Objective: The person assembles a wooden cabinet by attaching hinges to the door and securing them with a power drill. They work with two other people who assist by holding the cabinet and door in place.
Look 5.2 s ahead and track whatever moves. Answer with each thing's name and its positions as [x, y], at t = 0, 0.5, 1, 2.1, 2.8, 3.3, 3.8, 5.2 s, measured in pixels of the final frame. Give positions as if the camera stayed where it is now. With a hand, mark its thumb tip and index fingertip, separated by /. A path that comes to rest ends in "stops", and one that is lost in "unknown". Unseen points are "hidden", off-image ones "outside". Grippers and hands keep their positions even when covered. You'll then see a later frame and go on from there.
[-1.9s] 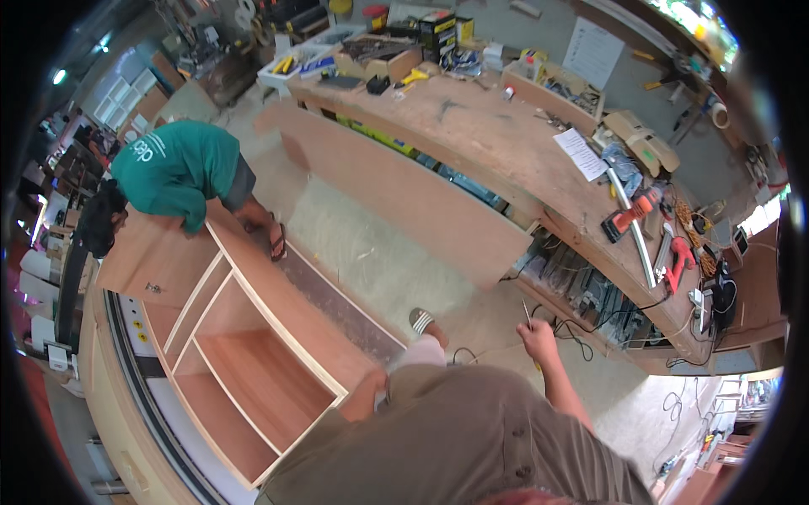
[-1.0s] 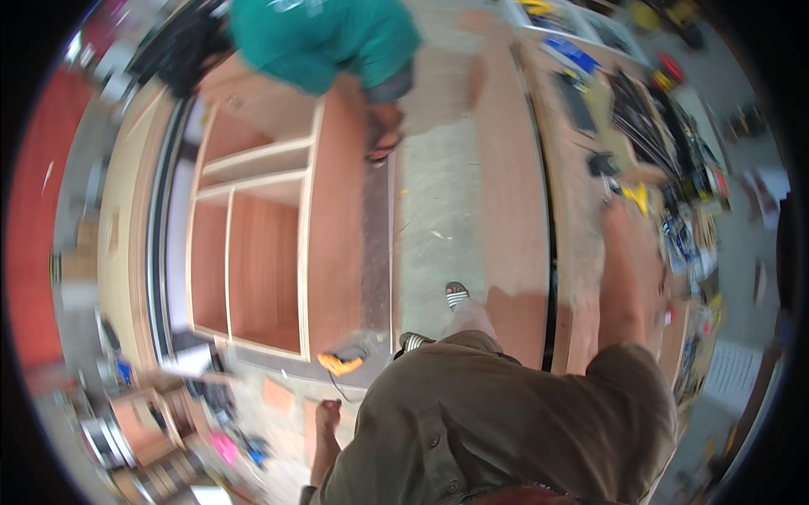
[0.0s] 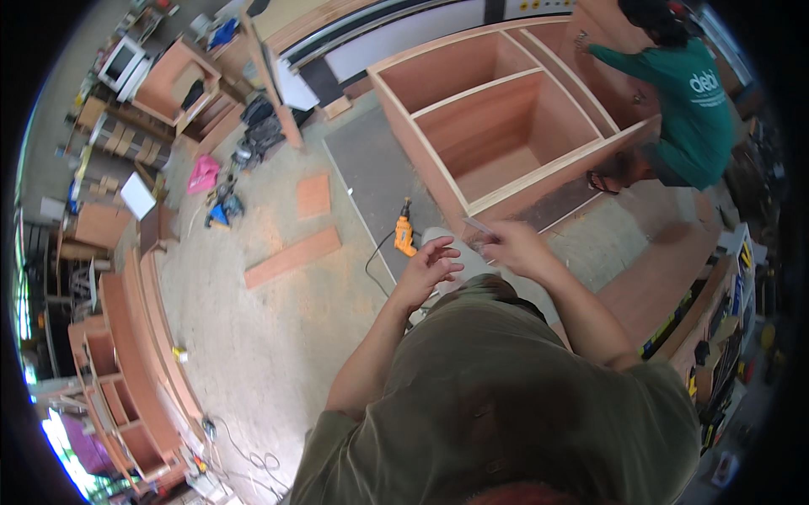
yellow and black screwdriver: [490, 235] [306, 152] [304, 28] outside outside [518, 0] [511, 15] [499, 28]
bunch of small metal screws: hidden hidden hidden outside outside outside [521, 9] [511, 26]
left hand: [450, 257]/[452, 244] [307, 158]/[311, 153] [300, 38]/[302, 36] outside outside outside/[524, 2] [518, 12]/[519, 15] [507, 31]/[507, 31]
right hand: [488, 250]/[492, 244] [313, 153]/[313, 151] [301, 30]/[303, 29] outside outside outside/[521, 0] [517, 13]/[516, 16] [505, 28]/[506, 30]

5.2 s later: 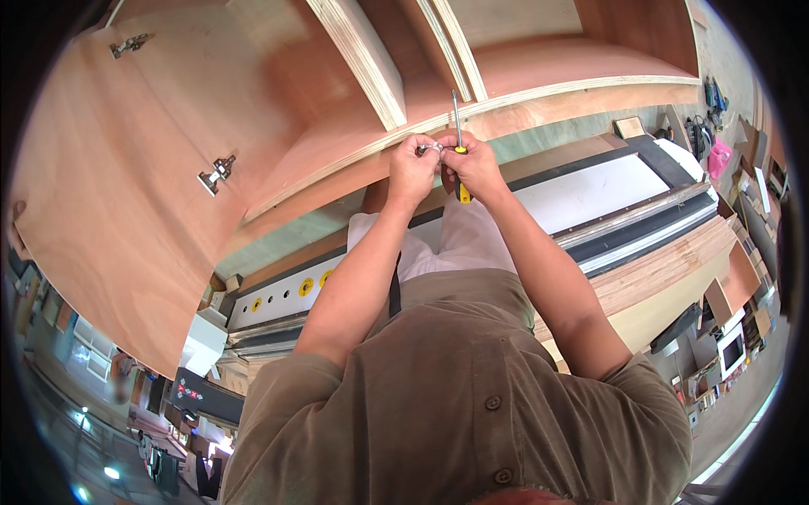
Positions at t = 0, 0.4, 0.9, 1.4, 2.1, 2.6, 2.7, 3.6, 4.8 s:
yellow and black screwdriver: [460, 150] [469, 142] [476, 136] [465, 164] [383, 203] [344, 211] [325, 211] [344, 174] [521, 142]
single small screw: hidden hidden [445, 133] [440, 165] [319, 176] [269, 202] [251, 205] [265, 194] [396, 97]
left hand: [436, 146]/[436, 147] [428, 144]/[421, 137] [429, 161]/[407, 145] [427, 158]/[431, 157] [311, 175]/[313, 177] [261, 198]/[261, 203] [246, 201]/[245, 207] [258, 194]/[257, 193] [347, 84]/[363, 84]
right hand: [442, 153]/[439, 148] [449, 140]/[450, 137] [456, 133]/[456, 129] [445, 165]/[440, 155] [400, 216]/[378, 189] [352, 220]/[325, 196] [333, 222]/[306, 199] [352, 183]/[324, 172] [528, 169]/[512, 132]

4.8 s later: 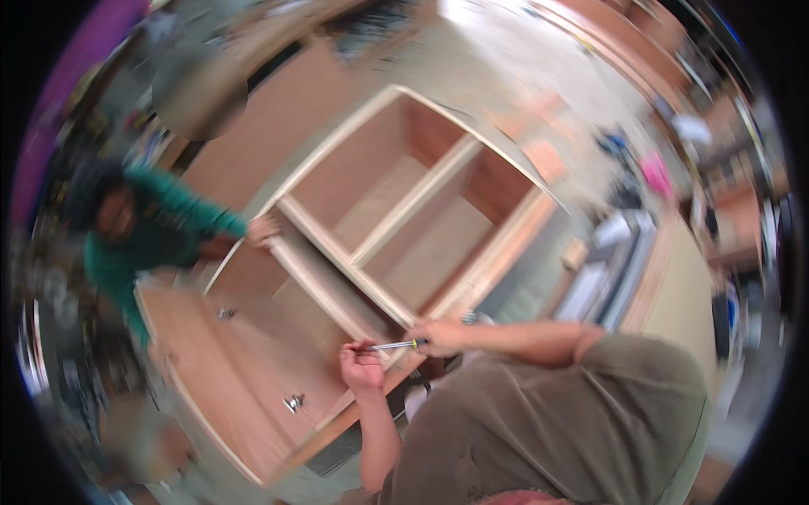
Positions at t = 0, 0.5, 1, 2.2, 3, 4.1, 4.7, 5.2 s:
yellow and black screwdriver: [412, 343] [633, 354] [640, 400] hidden hidden [620, 422] stops
orange and black cordless drill: hidden hidden hidden hidden outside [409, 7] [567, 70] [626, 153]
single small screw: [363, 348] hidden hidden hidden hidden hidden [607, 112] [663, 198]
left hand: [344, 348]/[348, 347] [381, 338]/[382, 342] [453, 199]/[456, 200] [499, 116]/[496, 117] [493, 101]/[493, 108] [542, 78]/[540, 76] [611, 115]/[608, 113] [667, 200]/[664, 201]
right hand: [421, 352]/[407, 342] [625, 358]/[632, 356] [630, 405]/[644, 406] [609, 138]/[607, 137] [367, 5]/outside [409, 22]/[398, 28] [549, 75]/[557, 95] [601, 145]/[608, 169]

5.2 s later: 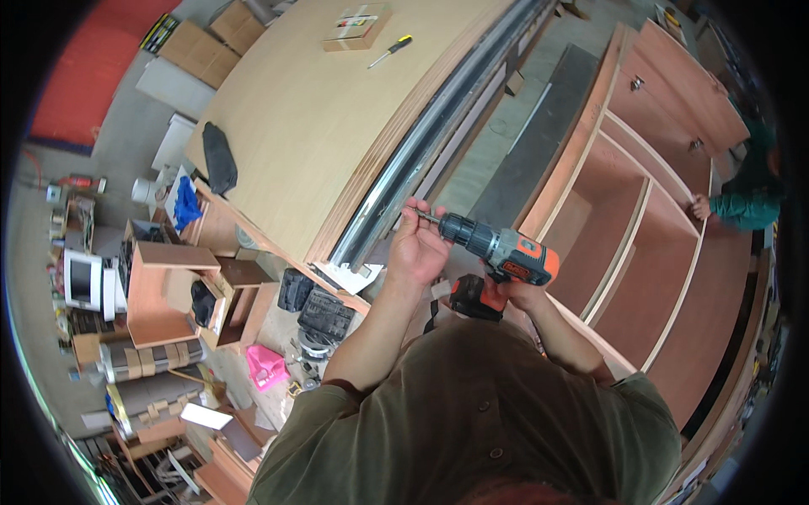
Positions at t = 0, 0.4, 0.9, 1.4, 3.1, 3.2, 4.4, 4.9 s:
orange and black cordless drill: [498, 255] [486, 212] [529, 131] [614, 91] [634, 102] stops
single small screw: [412, 210] [416, 153] [477, 77] [589, 64] hidden hidden [627, 88] [627, 88]
left hand: [404, 208]/[412, 204] [408, 148]/[416, 146] [471, 71]/[479, 72] [589, 61]/[593, 64] [630, 95]/[632, 97] [630, 95]/[632, 96] [624, 88]/[629, 90] [624, 88]/[629, 90]
right hand: [499, 293]/[485, 263] [474, 250]/[472, 233] [504, 161]/[505, 149] [588, 105]/[592, 102] [622, 112]/[638, 108] [623, 113]/[638, 108] [640, 117]/[641, 115] [639, 117]/[640, 114]

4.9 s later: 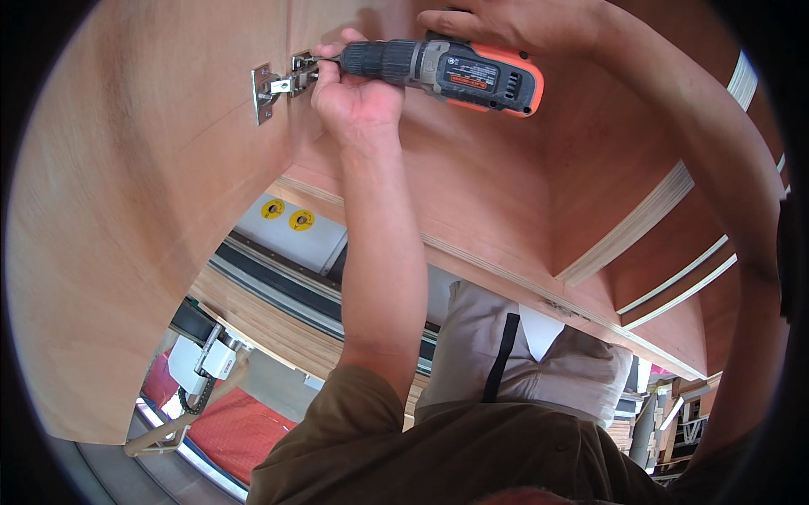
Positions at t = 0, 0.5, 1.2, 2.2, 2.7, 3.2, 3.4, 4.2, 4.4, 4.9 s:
left hand: [320, 61]/[318, 51] [322, 59]/[320, 46] [322, 57]/[319, 48] [322, 59]/[320, 47] [321, 59]/[320, 48] [320, 67]/[326, 45] [325, 67]/[343, 44] [418, 62]/[447, 50] stops
right hand: [479, 26]/[453, 14] [483, 29]/[449, 14] [481, 29]/[450, 16] [484, 32]/[450, 17] [479, 29]/[450, 18] [475, 31]/[462, 17] [475, 34]/[465, 20] [475, 40]/[473, 24] stops

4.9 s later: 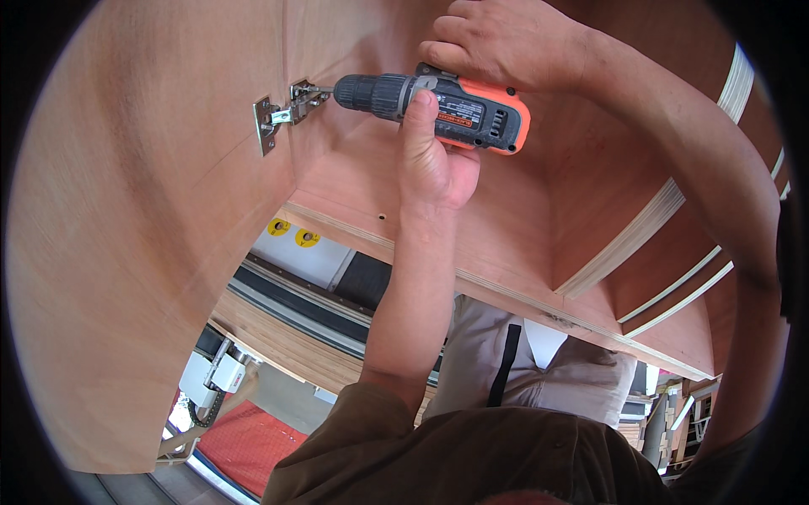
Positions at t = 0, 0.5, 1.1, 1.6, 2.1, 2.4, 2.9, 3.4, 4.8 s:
orange and black cordless drill: [437, 107] [436, 107] [430, 106] [429, 106] [426, 107] [426, 107] [426, 106] [453, 91] [662, 434]
left hand: [413, 92]/[439, 73] [413, 92]/[442, 69] [399, 91]/[431, 71] [400, 89]/[435, 68] [398, 90]/[429, 70] [397, 92]/[429, 69] [396, 87]/[431, 69] [417, 79]/[457, 63] [586, 284]/[583, 280]
right hand: [466, 62]/[469, 48] [465, 61]/[471, 49] [458, 60]/[464, 48] [456, 59]/[460, 47] [456, 59]/[457, 48] [454, 60]/[458, 47] [456, 60]/[458, 49] [489, 53]/[480, 39] [653, 438]/[671, 429]

